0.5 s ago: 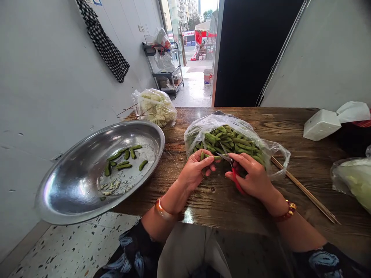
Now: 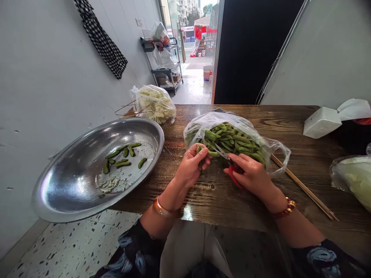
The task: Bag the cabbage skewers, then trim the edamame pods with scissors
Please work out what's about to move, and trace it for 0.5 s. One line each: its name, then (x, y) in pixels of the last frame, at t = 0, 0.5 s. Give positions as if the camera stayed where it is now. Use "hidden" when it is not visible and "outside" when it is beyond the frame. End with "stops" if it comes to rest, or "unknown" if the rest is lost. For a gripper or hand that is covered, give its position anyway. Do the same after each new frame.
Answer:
red-handled scissors: (231, 165) (235, 159)
green edamame pod: (209, 154) (198, 157)

